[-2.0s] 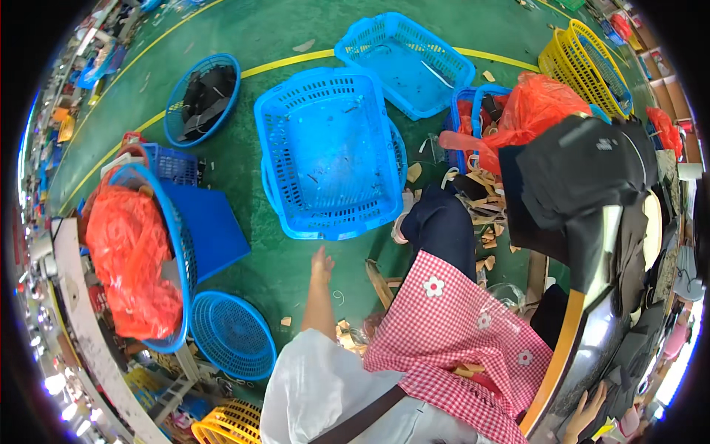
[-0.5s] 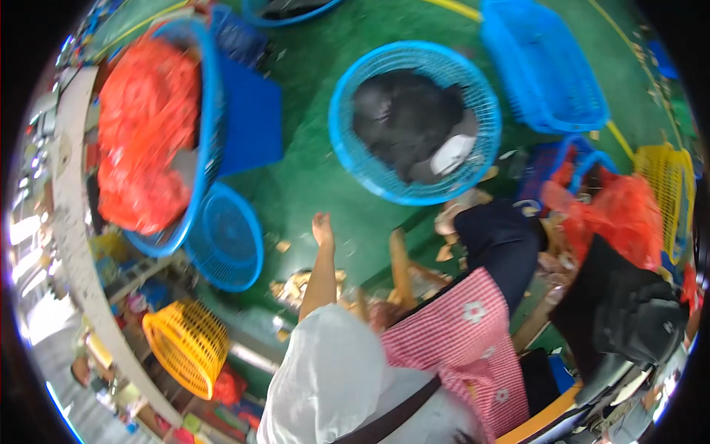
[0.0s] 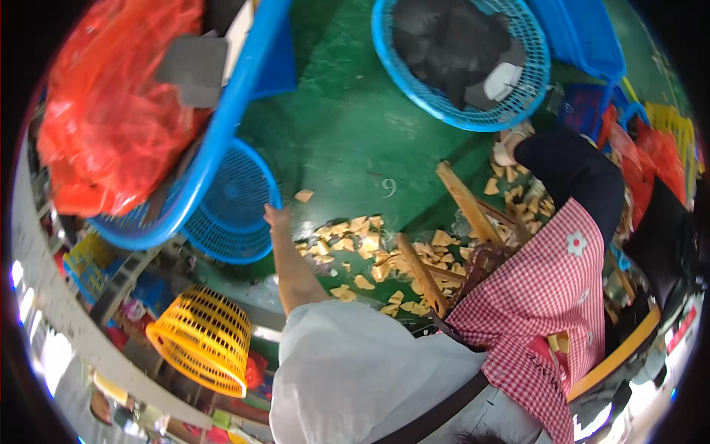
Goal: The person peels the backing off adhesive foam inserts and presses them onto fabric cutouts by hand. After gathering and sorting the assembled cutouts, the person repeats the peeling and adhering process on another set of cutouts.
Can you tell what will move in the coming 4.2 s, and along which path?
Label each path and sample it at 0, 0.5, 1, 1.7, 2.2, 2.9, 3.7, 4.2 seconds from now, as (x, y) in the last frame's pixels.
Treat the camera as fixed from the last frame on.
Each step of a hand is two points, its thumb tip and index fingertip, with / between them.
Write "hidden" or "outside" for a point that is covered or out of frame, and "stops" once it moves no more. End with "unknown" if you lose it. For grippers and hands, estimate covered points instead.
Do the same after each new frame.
round blue basket: (227, 202) (229, 214) (345, 210) (363, 186) (448, 162) (549, 111) stops
grey fabric cutout: hidden hidden hidden hidden hidden (563, 434) (562, 390) (561, 389)
left hand: (286, 210)/(260, 210) (297, 210)/(266, 209) (381, 203)/(376, 194) (385, 169)/(395, 155) (442, 164)/(437, 166) (599, 262)/(595, 257) (641, 319)/(647, 325) (667, 296)/(670, 299)
right hand: (469, 153)/(463, 150) (483, 156)/(477, 151) (627, 370)/(630, 360) (577, 424)/(577, 420) (572, 422)/(572, 418) (550, 421)/(560, 419) (548, 391)/(560, 390) (543, 393)/(556, 392)

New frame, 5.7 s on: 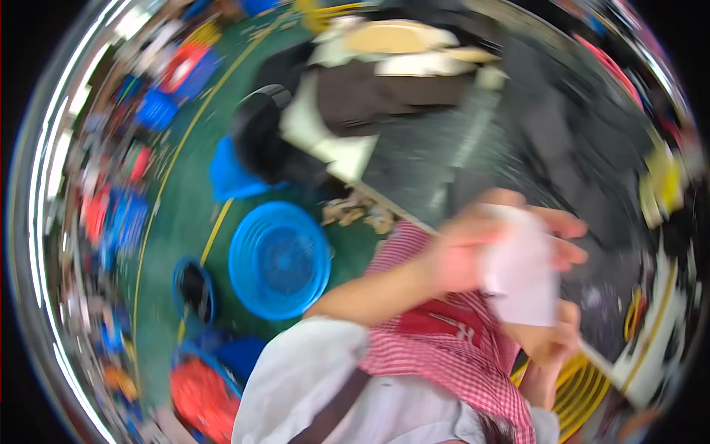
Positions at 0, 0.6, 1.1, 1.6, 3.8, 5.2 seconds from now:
grey fabric cutout: hidden hidden hidden (602, 139) (546, 239) (546, 239)
white foam insert: (519, 264) (543, 256) (534, 247) (515, 252) stops
white foam insert: hidden hidden hidden (412, 69) (577, 197) (521, 253)
left hand: (506, 222)/(524, 220) (491, 248)/(508, 208) (485, 312)/(528, 269) (427, 111)/(423, 97) (419, 103)/(423, 64) (502, 241)/(518, 213)
right hand: (540, 329)/(545, 318) (549, 272)/(556, 275) (553, 231)/(569, 212) (585, 215)/(582, 192) (622, 217)/(605, 243) (545, 268)/(556, 274)

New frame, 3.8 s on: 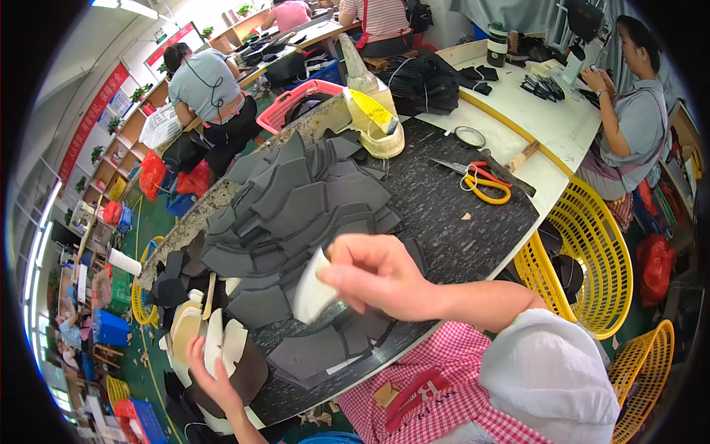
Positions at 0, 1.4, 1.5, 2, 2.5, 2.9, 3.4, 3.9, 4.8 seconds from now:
grey fabric cutout: hidden (307, 282) (307, 282) (307, 272) (359, 313) (353, 313) stops
white foam insert: (314, 289) (372, 320) (375, 319) (352, 349) stops
white foam insert: hidden hidden hidden (217, 326) (215, 327) (225, 356) (283, 332) (280, 370) (365, 315)
left hand: (223, 360)/(201, 344) (350, 340)/(333, 318) (350, 341)/(337, 324) (241, 333)/(226, 331) (220, 332)/(215, 331) (238, 358)/(233, 350) (245, 352)/(237, 342) (240, 385)/(247, 359) (348, 331)/(324, 300)
right hand: (301, 299)/(324, 314) (388, 308)/(401, 296) (396, 301)/(411, 289) (313, 285)/(290, 278) (382, 337)/(352, 320) (331, 348)/(314, 336) (301, 311)/(316, 316) (378, 352)/(400, 342) (393, 297)/(408, 286)

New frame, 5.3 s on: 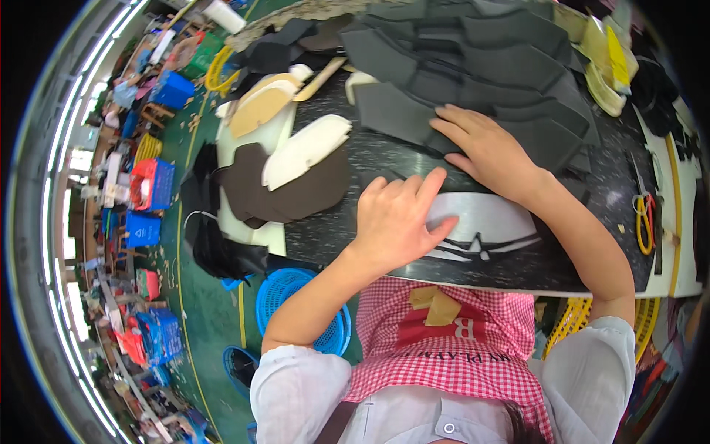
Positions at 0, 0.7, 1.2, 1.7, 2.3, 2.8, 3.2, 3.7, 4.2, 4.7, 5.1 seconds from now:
grey fabric cutout: (466, 133) (469, 203) (472, 209) (472, 209) (472, 209) (472, 209) hidden hidden hidden hidden hidden
grey fabric cutout: hidden (469, 134) (469, 134) (469, 134) (469, 134) (467, 125) (482, 202) (490, 203) stops
white foam insert: (306, 150) (333, 177) (430, 312) (460, 308) (479, 218) (481, 220) hidden hidden hidden hidden hidden
white foam insert: hidden hidden (302, 151) (302, 151) (302, 151) (306, 145) (303, 149) (416, 283) (358, 280) (499, 242) (492, 209)
tan backing paper: hidden hidden hidden hidden hidden hidden hidden hidden (447, 315) (424, 313) hidden
left hand: (435, 214)/(434, 175) (363, 201)/(376, 177) (444, 339)/(431, 306) (476, 346)/(488, 293) (433, 218)/(445, 179) (329, 146)/(323, 129) (320, 154)/(323, 142) (396, 333)/(391, 280) (280, 247)/(307, 253) (455, 266)/(451, 205) (452, 227)/(458, 195)
right hand: (454, 157)/(444, 131) (455, 247)/(446, 222) (439, 317)/(458, 319) (481, 327)/(490, 313) (519, 223)/(539, 225) (464, 140)/(449, 119) (481, 250)/(466, 225) (422, 310)/(431, 304) (469, 331)/(480, 327) (559, 233)/(550, 241) (517, 199)/(538, 198)

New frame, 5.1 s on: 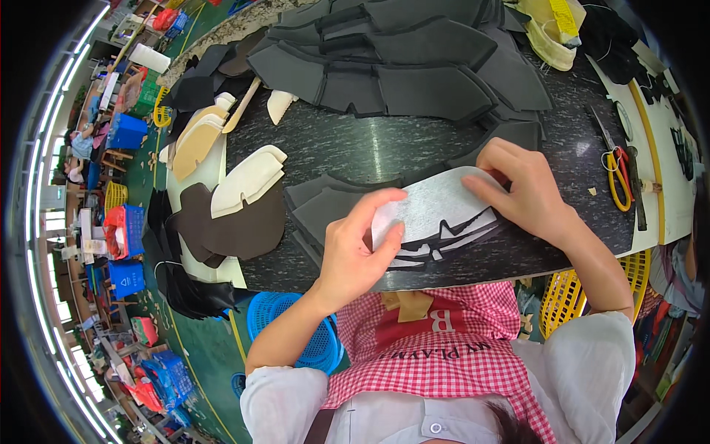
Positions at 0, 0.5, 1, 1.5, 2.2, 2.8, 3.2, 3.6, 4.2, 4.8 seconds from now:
grey fabric cutout: (427, 191) (425, 192) (636, 124) (623, 141) stops
grey fabric cutout: (353, 91) (353, 91) (353, 91) (378, 75) (424, 194) stops
grey fabric cutout: hidden hidden hidden hidden (356, 94) (356, 94) (356, 94) (356, 94) (356, 94) (369, 76)
white foam insert: (437, 204) (430, 200) (639, 126) hidden hidden hidden hidden hidden hidden hidden
white foam insert: (247, 179) (247, 179) (251, 170) (243, 184) (310, 233) (346, 319) (382, 315) (429, 198) (424, 202) (358, 246)
left hand: (400, 229)/(400, 194) (320, 198)/(309, 180) (259, 183)/(261, 159) (257, 192)/(264, 169) (370, 261)/(368, 230) (328, 334)/(339, 307) (422, 357)/(405, 314) (400, 224)/(386, 180) (422, 257)/(434, 208) (273, 180)/(271, 169)
right hand: (468, 185)/(492, 179) (455, 245)/(408, 205) (651, 159)/(650, 126) (359, 111)/(344, 91) (414, 267)/(407, 255) (424, 327)/(454, 317) (459, 329)/(474, 310) (469, 185)/(487, 175) (366, 127)/(349, 112) (362, 108)/(342, 98)

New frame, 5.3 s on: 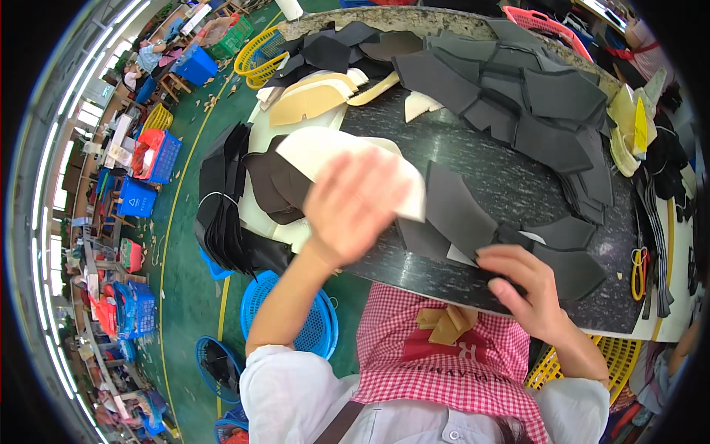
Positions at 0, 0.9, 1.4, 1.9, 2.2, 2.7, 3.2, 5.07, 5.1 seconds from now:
grey fabric cutout: (491, 117) (491, 117) (491, 117) (491, 117) (491, 117) (491, 117) (497, 173) (500, 240) (500, 240)
white foam insert: (349, 172) (385, 260) (484, 316) (514, 252) (515, 251) (505, 257) (505, 257) hidden hidden
white foam insert: hidden (354, 154) (354, 154) (354, 154) (354, 154) (355, 155) (358, 150) (510, 259) (510, 259)
left hand: (381, 200)/(400, 181) (326, 213)/(352, 187) (481, 346)/(494, 308) (477, 263)/(482, 225) (476, 256)/(485, 226) (373, 173)/(368, 150) (354, 158)/(360, 144) (480, 256)/(487, 225) (482, 256)/(489, 227)
right hand: (483, 286)/(481, 263) (472, 350)/(486, 348) (498, 328)/(507, 302) (533, 251)/(548, 250) (531, 251)/(553, 250) (490, 238)/(495, 186) (511, 206)/(499, 178) (531, 265)/(550, 267) (530, 264)/(550, 265)

